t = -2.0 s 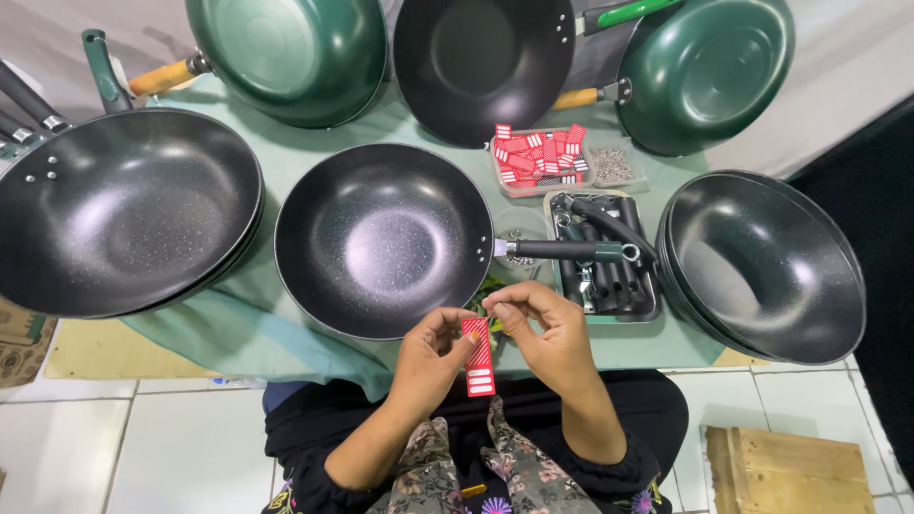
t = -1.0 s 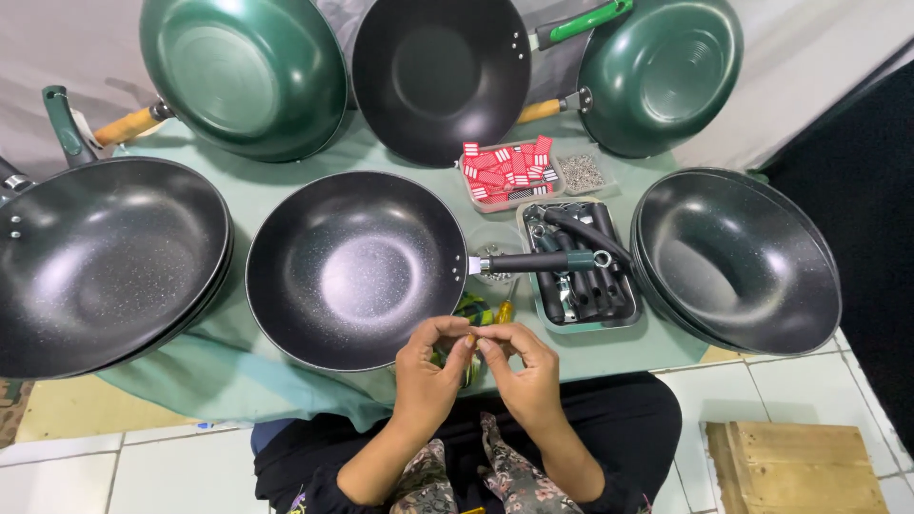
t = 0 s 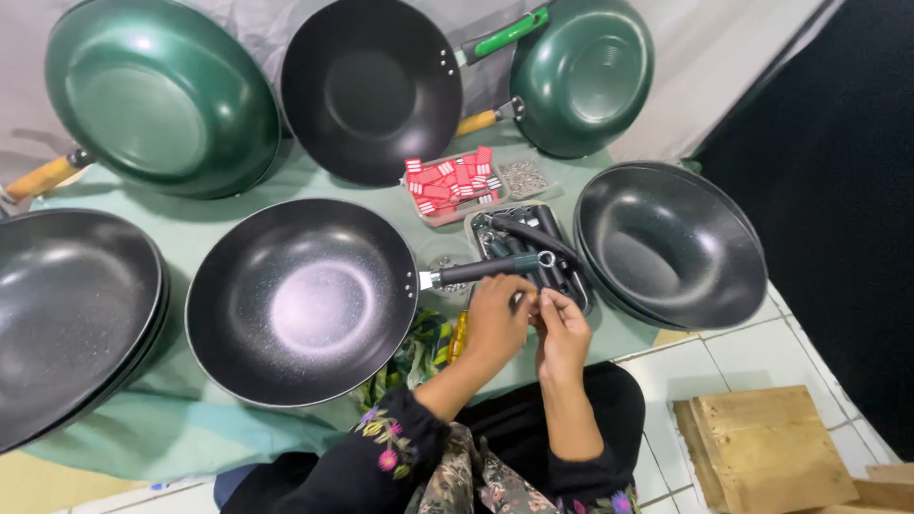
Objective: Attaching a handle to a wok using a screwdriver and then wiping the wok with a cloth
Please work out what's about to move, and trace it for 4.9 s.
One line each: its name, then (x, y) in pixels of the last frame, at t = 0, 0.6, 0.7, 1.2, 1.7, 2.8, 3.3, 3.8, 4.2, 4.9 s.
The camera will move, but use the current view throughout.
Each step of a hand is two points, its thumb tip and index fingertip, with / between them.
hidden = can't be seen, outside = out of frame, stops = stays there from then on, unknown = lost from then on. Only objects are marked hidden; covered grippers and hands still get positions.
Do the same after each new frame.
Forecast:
red and white hang tag: (523, 304) hidden hidden hidden hidden (537, 278) (532, 287) (535, 293) (535, 289) (529, 281)
left hand: (532, 299)/(533, 295) (544, 252)/(541, 250) (543, 255)/(541, 253) (539, 259)/(535, 259) (548, 269)/(543, 267) (540, 256)/(544, 257) (542, 259)/(542, 257) (538, 261)/(540, 250) (539, 260)/(540, 248) (523, 249)/(528, 234)
right hand: (544, 298)/(544, 293) (545, 262)/(549, 254) (543, 261)/(547, 253) (543, 265)/(558, 247) (546, 272)/(562, 253) (550, 263)/(547, 262) (552, 264)/(550, 264) (547, 262)/(546, 261) (546, 263)/(545, 262) (550, 269)/(548, 264)

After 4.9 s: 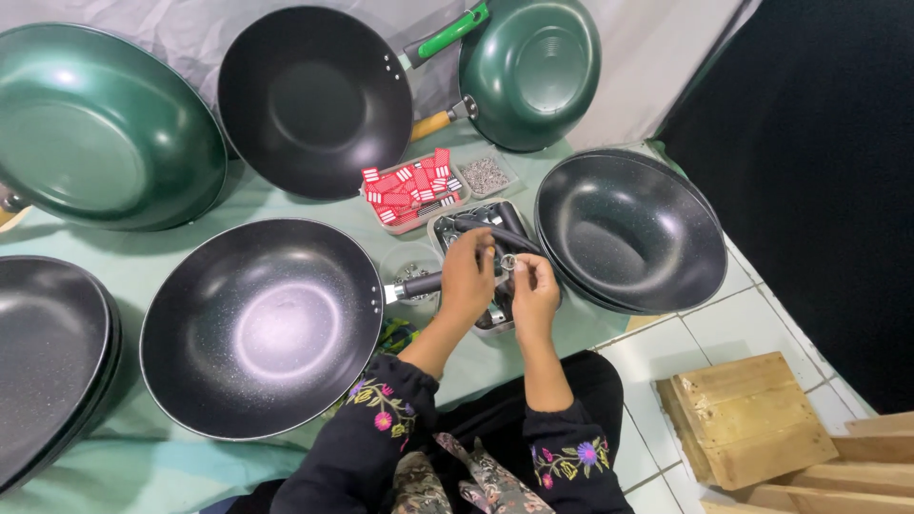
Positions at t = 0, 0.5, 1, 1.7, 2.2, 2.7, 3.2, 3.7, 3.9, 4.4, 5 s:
green patterned cloth: (393, 337) (393, 337) (393, 337) (334, 393) (202, 429) (263, 339) (217, 280) (243, 383) (280, 356) (220, 287) (241, 384)
black speckled wok with handle: (261, 327) (261, 327) (261, 327) (261, 327) (261, 327) (277, 322) (281, 323) (271, 324) stops
left hand: (486, 251)/(490, 236) (365, 368)/(363, 345) (365, 450)/(360, 427) (345, 464)/(346, 442) (297, 415)/(284, 377) (325, 374)/(331, 332) (273, 304)/(267, 271) (317, 389)/(287, 403) (335, 384)/(336, 351) (273, 296)/(273, 274) (312, 388)/(301, 386)
right hand: (518, 267)/(515, 262) (415, 381)/(406, 367) (400, 383)/(394, 380) (377, 382)/(377, 379) (314, 447)/(303, 423) (405, 301)/(391, 285) (405, 303)/(384, 293) (394, 297)/(383, 277) (395, 297)/(382, 283) stops

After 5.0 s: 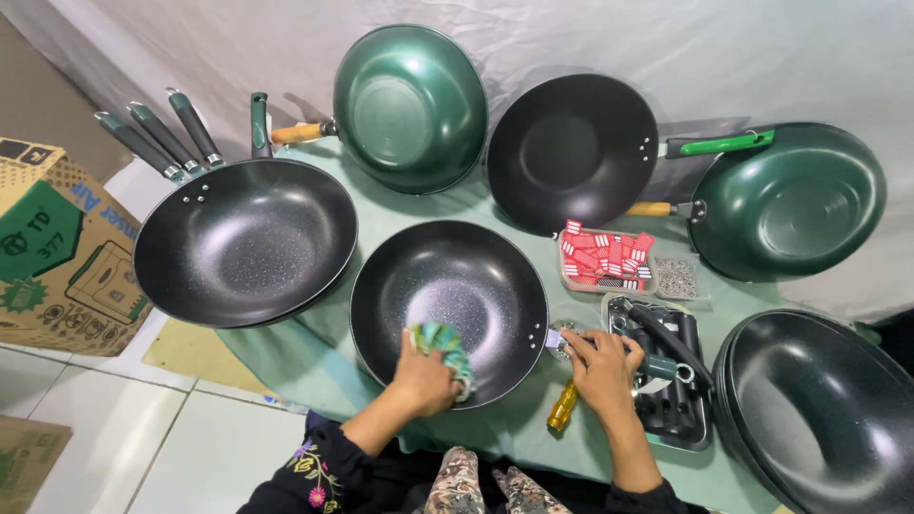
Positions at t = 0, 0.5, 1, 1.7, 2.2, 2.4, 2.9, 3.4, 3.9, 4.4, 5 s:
green patterned cloth: (441, 354) (479, 293) (418, 299) (491, 308) (421, 294) (420, 325) (491, 342) (436, 277) (453, 369) (486, 296) (427, 344)
left hand: (459, 383)/(446, 374) (492, 324)/(497, 304) (436, 315)/(437, 310) (495, 335)/(502, 328) (432, 317)/(436, 308) (432, 347)/(430, 343) (490, 381)/(502, 362) (447, 303)/(451, 288) (461, 404)/(462, 383) (499, 324)/(505, 305) (444, 383)/(439, 357)

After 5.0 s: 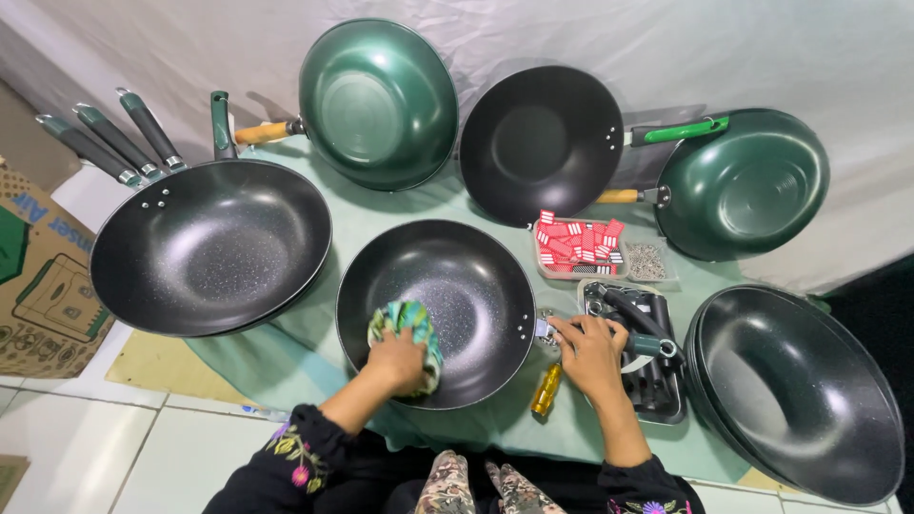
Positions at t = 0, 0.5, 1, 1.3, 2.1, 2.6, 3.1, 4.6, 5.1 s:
green patterned cloth: (408, 338) (481, 321) (411, 280) (406, 339) (431, 268) (407, 348) (483, 321) (502, 289) (409, 235)
left hand: (428, 376)/(422, 351) (489, 361)/(499, 332) (429, 302)/(428, 283) (418, 365)/(419, 354) (451, 295)/(451, 283) (429, 380)/(419, 358) (492, 350)/(504, 326) (499, 322)/(532, 291) (430, 230)/(440, 215)

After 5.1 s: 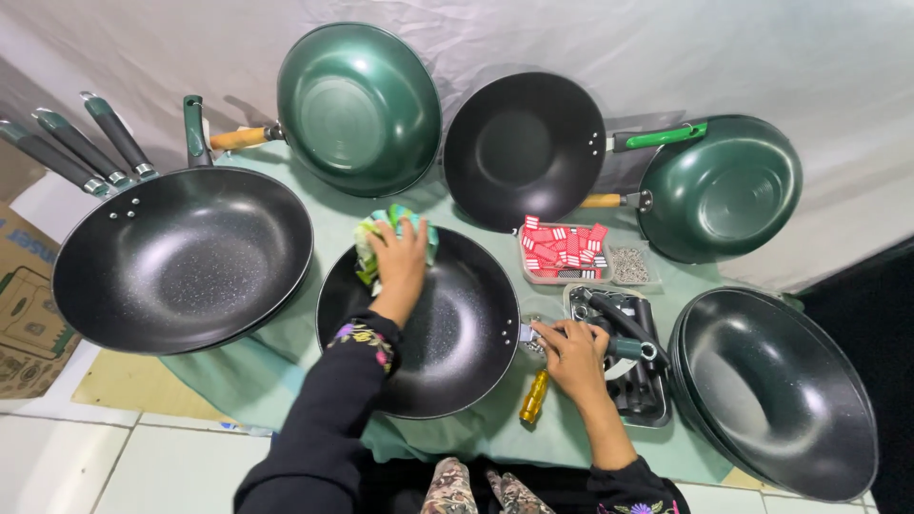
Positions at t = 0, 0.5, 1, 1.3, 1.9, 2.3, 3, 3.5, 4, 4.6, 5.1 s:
green patterned cloth: (394, 240) (342, 274) (400, 364) (467, 356) (414, 321) (405, 364) (524, 323) (536, 348) (594, 333) (609, 333) (542, 327)
left hand: (415, 235)/(426, 220) (352, 284)/(356, 266) (424, 400)/(420, 372) (485, 383)/(483, 362) (433, 343)/(435, 314) (403, 392)/(419, 369) (524, 353)/(536, 321) (518, 363)/(538, 342) (585, 350)/(615, 327) (614, 342)/(631, 328) (531, 349)/(551, 324)
right hand: (537, 342)/(532, 327) (538, 340)/(534, 328) (538, 340)/(534, 328) (539, 343)/(535, 330) (544, 346)/(543, 329) (622, 350)/(641, 328) (640, 355)/(663, 334) (643, 356)/(669, 344) (656, 361)/(668, 344) (675, 364)/(674, 346) (661, 367)/(668, 348)

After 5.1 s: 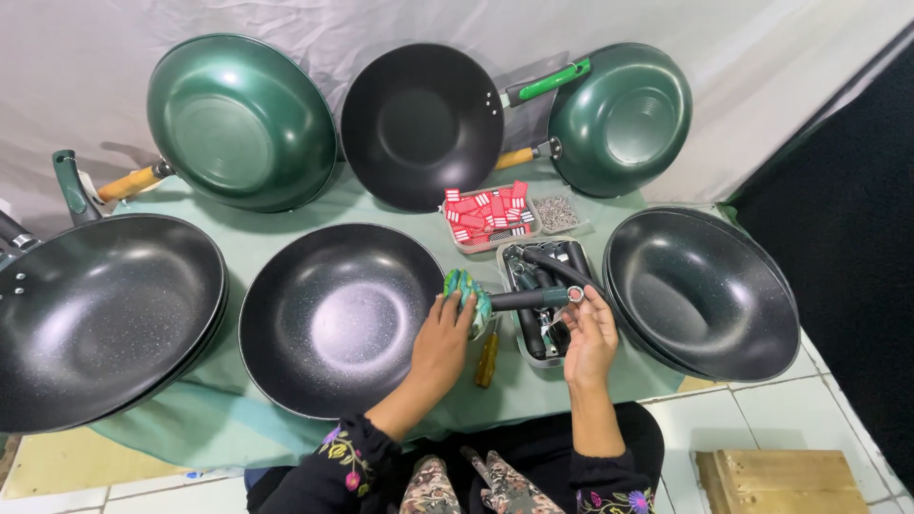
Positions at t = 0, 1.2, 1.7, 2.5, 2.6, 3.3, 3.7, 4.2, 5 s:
green patterned cloth: (466, 301) (306, 372) (364, 307) (310, 377) (291, 359) (398, 314) (426, 351) (357, 398) (394, 313)
black speckled wok with handle: (344, 320) (341, 326) (346, 325) (340, 330) (341, 331) (343, 325) (351, 343) stops
left hand: (461, 325)/(473, 296) (312, 385)/(298, 366) (384, 325)/(362, 293) (314, 393)/(298, 381) (300, 373)/(285, 351) (405, 339)/(403, 303) (424, 381)/(418, 359) (366, 424)/(361, 395) (400, 340)/(397, 298)
right hand: (585, 307)/(589, 287) (574, 316)/(579, 294) (568, 317)/(576, 294) (568, 319)/(572, 300) (568, 319)/(571, 299) (559, 320)/(566, 297) stops

